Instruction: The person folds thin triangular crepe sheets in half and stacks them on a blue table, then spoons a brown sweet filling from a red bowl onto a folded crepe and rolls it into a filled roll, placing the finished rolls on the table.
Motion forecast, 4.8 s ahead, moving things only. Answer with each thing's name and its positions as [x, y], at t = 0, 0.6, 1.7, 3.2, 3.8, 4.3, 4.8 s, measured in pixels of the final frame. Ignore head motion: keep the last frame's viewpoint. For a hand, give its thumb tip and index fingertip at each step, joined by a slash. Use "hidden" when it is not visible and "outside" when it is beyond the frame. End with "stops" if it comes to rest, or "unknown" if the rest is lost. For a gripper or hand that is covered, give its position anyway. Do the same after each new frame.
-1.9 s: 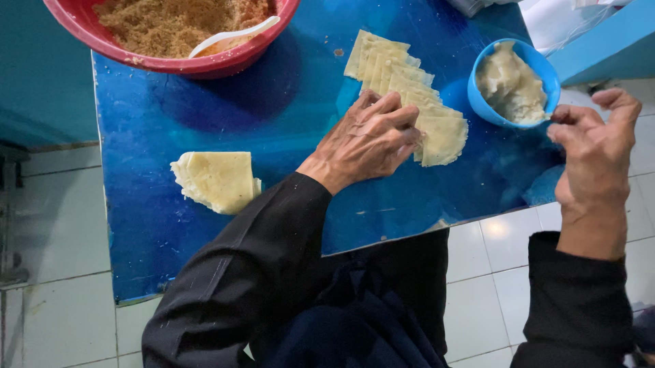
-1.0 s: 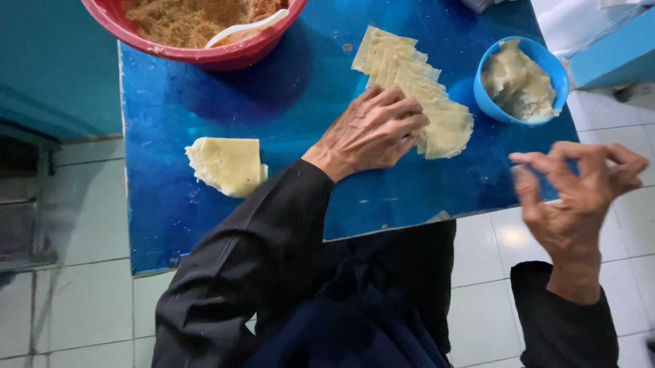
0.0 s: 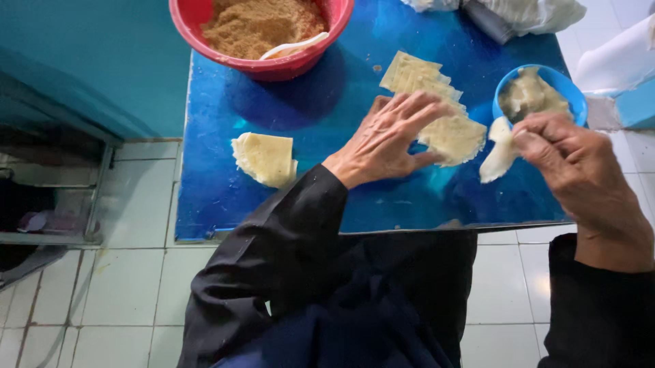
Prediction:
white plastic spoon: [293, 45] [293, 45] [288, 44] [389, 181] [383, 196] [398, 174] [275, 58]
thin triangular crepe sheet: [498, 151] [386, 144] [354, 201] stops
left hand: [438, 157]/[449, 113] [384, 134]/[387, 128] [308, 130]/[286, 86] [344, 223]/[332, 201] [336, 208]/[335, 203] [339, 207]/[342, 200] [345, 210]/[339, 187]
right hand: [523, 140]/[514, 140] [401, 145]/[410, 132] [327, 31]/[329, 22] [437, 169]/[435, 171] [432, 207]/[426, 203] [462, 190]/[453, 184] [340, 66]/[345, 43]

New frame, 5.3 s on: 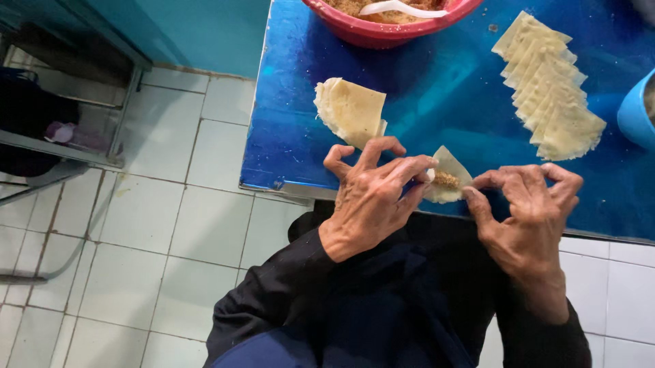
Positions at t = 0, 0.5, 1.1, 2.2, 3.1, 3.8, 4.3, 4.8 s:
thin triangular crepe sheet: [446, 177] [440, 175] [442, 171] [442, 168] [442, 156] [442, 132] [353, 105] [353, 108]
thick stack of crepe sheets: [351, 110] [351, 110] [351, 110] [351, 110] [351, 110] [350, 120] [296, 150] [297, 150]
left hand: [424, 185]/[432, 164] [417, 187]/[434, 167] [426, 181]/[427, 177] [423, 174]/[441, 156] [416, 151]/[434, 134] [356, 118]/[337, 85] [297, 149]/[277, 122] [428, 182]/[434, 142]
right hand: [466, 190]/[480, 186] [450, 192]/[455, 183] [444, 206]/[452, 188] [446, 180]/[447, 166] [449, 177]/[456, 161] [442, 144]/[447, 130] [371, 117]/[373, 94] [569, 158]/[586, 154]

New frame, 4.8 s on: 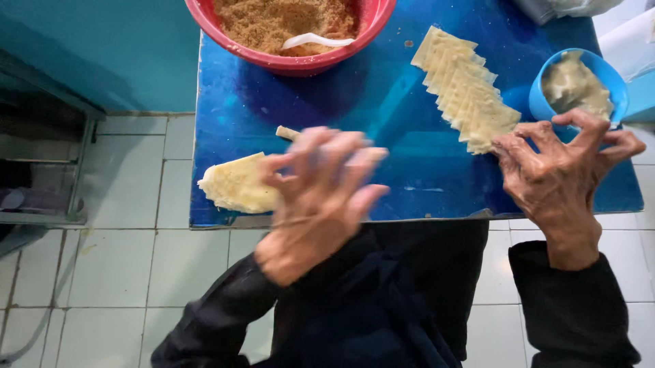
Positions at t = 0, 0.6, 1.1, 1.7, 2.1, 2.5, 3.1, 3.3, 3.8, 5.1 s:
white plastic spoon: [317, 40] [317, 40] [317, 40] [317, 40] [317, 40] [325, 33] [332, 34] [337, 18] [351, 11] [413, 161]
thin triangular crepe sheet: [493, 128] [500, 105] [430, 139] [379, 166] stops
left hand: [375, 192]/[369, 156] [449, 183]/[458, 141] [398, 153]/[413, 122] [362, 192]/[370, 167] [362, 180]/[370, 168] [393, 219]/[365, 192] [387, 222]/[362, 198] [389, 220]/[363, 196] [386, 211]/[365, 189] [354, 194]/[353, 180]
right hand: [500, 148]/[512, 143] [531, 110]/[538, 106] [443, 131]/[451, 121] [425, 172]/[434, 161] [356, 38]/[365, 27] [363, 39]/[357, 24] [371, 29]/[373, 24] outside outside [459, 166]/[453, 166]

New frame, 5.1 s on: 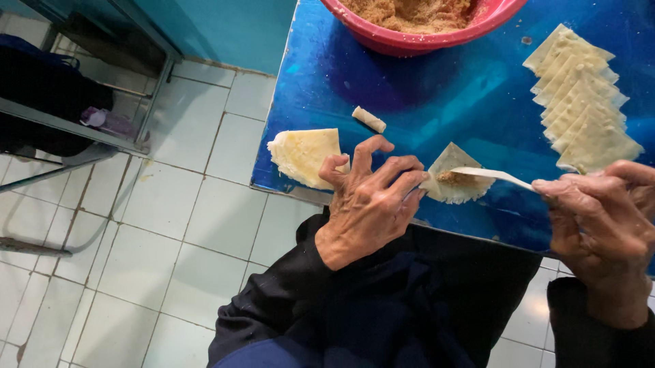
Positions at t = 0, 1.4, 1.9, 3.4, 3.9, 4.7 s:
white plastic spoon: [493, 175] [491, 19] [441, 25] stops
thin triangular crepe sheet: [457, 176] [463, 175] [464, 175] [454, 174] [452, 169] [454, 161]
left hand: [416, 194]/[421, 179] [431, 188]/[436, 173] [432, 185]/[439, 167] [439, 197]/[438, 188] [445, 193]/[442, 178] [444, 177]/[439, 172]
right hand: [546, 193]/[540, 191] [537, 73]/[536, 31] [517, 134]/[524, 111] [465, 199]/[467, 179] [470, 200]/[462, 189] [468, 190]/[464, 170]

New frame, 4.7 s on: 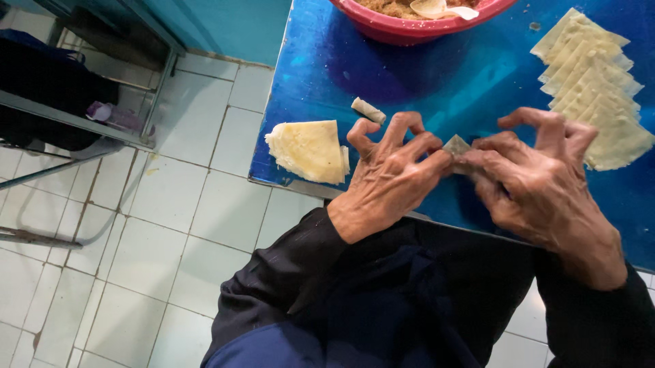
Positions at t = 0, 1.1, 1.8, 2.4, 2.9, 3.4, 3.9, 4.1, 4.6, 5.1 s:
thin triangular crepe sheet: [456, 152] [454, 149] [459, 137] [467, 121] [379, 84] [375, 88] stops
thin triangular crepe sheet: [618, 141] [618, 141] [618, 141] [618, 141] [618, 141] [610, 143] [615, 123] outside [510, 153] [478, 148]
left hand: [446, 170]/[442, 165] [438, 160]/[439, 153] [427, 150]/[453, 122] [365, 155]/[357, 114] [366, 174]/[360, 134] [475, 195]/[498, 164] [534, 192]/[550, 139] [535, 191]/[551, 140] [486, 136]/[504, 112] [466, 128]/[471, 120]
right hand: [472, 182]/[468, 162] [460, 162]/[457, 148] [466, 169]/[468, 145] [477, 141]/[476, 109] [403, 100]/[403, 77] [606, 173]/[624, 166] outside outside [532, 137]/[532, 127] [471, 175]/[500, 152]

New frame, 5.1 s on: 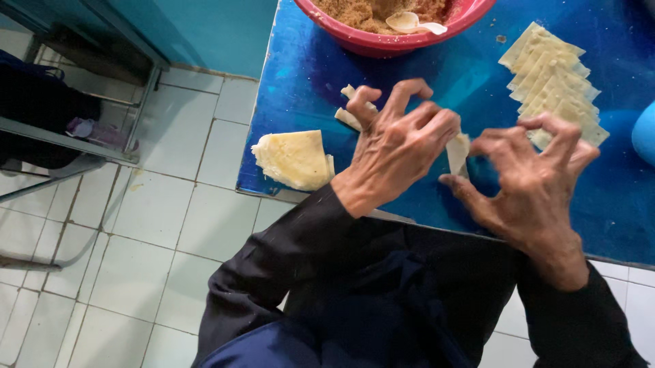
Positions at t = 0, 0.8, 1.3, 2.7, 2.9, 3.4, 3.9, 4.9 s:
white plastic spoon: [416, 24] [411, 8] outside [464, 162] [458, 166] [463, 172] [470, 170] [404, 22]
thin triangular crepe sheet: [457, 153] [433, 172] stops
left hand: [445, 135]/[449, 128] [410, 182]/[401, 182] [417, 185]/[406, 175] [402, 192]/[395, 172] [400, 188]/[396, 170] [401, 186]/[396, 175] [401, 186]/[397, 170] [406, 182]/[411, 174]
right hand: [453, 180]/[479, 157] [442, 41]/[442, 13] outside [507, 162]/[504, 165] [506, 173]/[499, 178] [514, 187]/[502, 183] [527, 188]/[520, 185] [482, 177]/[496, 163]

